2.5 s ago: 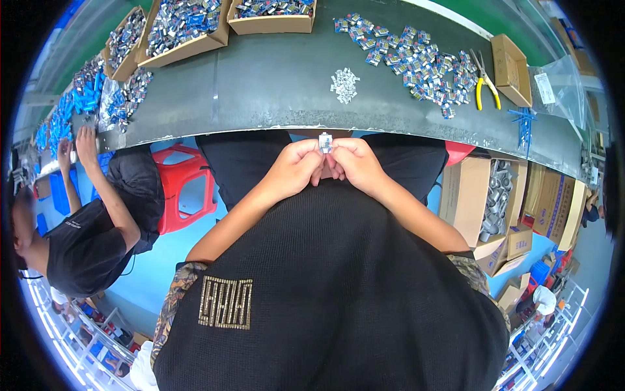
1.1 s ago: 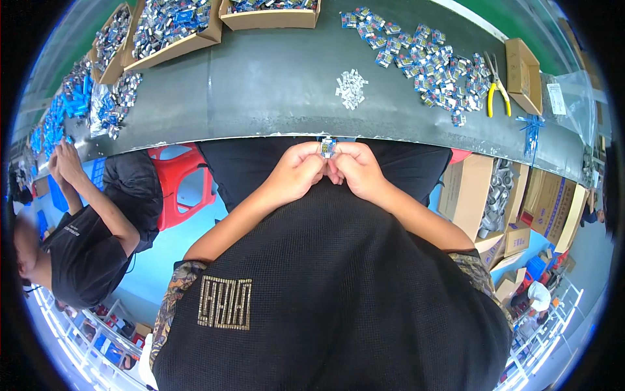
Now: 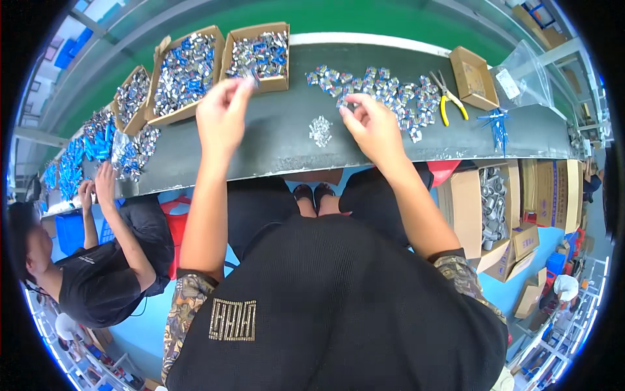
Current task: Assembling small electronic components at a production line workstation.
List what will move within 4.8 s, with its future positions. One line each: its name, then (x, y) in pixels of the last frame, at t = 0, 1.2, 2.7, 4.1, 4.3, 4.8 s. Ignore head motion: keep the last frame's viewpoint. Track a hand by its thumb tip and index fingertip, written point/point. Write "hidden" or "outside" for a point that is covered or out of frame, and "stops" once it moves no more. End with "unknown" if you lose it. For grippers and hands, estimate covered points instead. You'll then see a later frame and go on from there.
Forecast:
small silver and blue electronic component: (343, 104) (287, 137) (321, 165) (317, 177) (316, 178) (312, 182)
left hand: (253, 85)/(251, 87) (277, 133)/(283, 130) (322, 175)/(323, 161) (309, 181)/(313, 180) (306, 182)/(311, 179) (307, 193)/(307, 204)
right hand: (346, 116)/(350, 106) (337, 126)/(338, 120) (335, 168)/(334, 161) (320, 190)/(319, 198) stops

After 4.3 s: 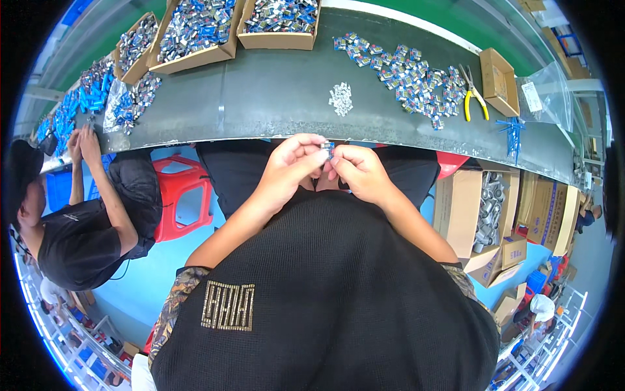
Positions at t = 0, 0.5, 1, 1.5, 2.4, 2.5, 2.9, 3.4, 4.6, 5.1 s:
small silver and blue electronic component: (328, 149) (322, 152) (320, 153) (322, 151) (325, 140) (306, 93) hidden hidden hidden hidden
small silver and blue electronic component: (437, 123) (437, 123) (437, 123) (437, 123) (437, 123) (437, 123) (435, 124) (346, 136) (317, 122) (336, 132)
left hand: (319, 150)/(323, 149) (315, 164)/(313, 175) (316, 162)/(316, 174) (319, 159)/(325, 165) (320, 142)/(321, 140) (302, 102)/(301, 100) outside (351, 142)/(355, 131) (312, 126)/(317, 115) (335, 139)/(339, 126)
right hand: (333, 161)/(330, 171) (328, 160)/(329, 173) (328, 163)/(327, 176) (328, 163)/(326, 173) (342, 156)/(342, 159) (372, 139)/(373, 135) (433, 129)/(446, 124) (358, 152)/(359, 129) (359, 112)/(358, 110) unknown

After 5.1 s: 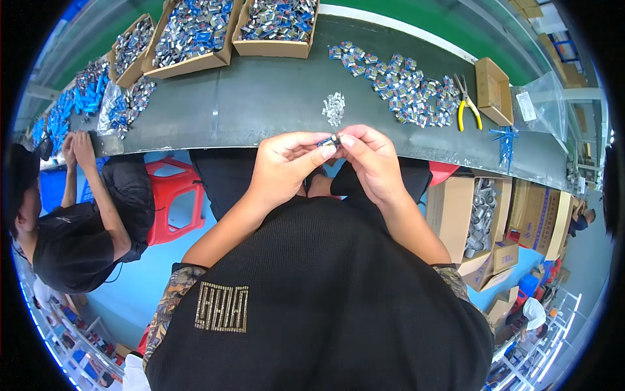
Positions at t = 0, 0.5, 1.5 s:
small silver and blue electronic component: (329, 143) (324, 143) (320, 160)
tiny silver metal clip: (339, 129) (332, 140) hidden
left hand: (328, 150)/(332, 137) (323, 152)/(328, 139) (310, 163)/(313, 169)

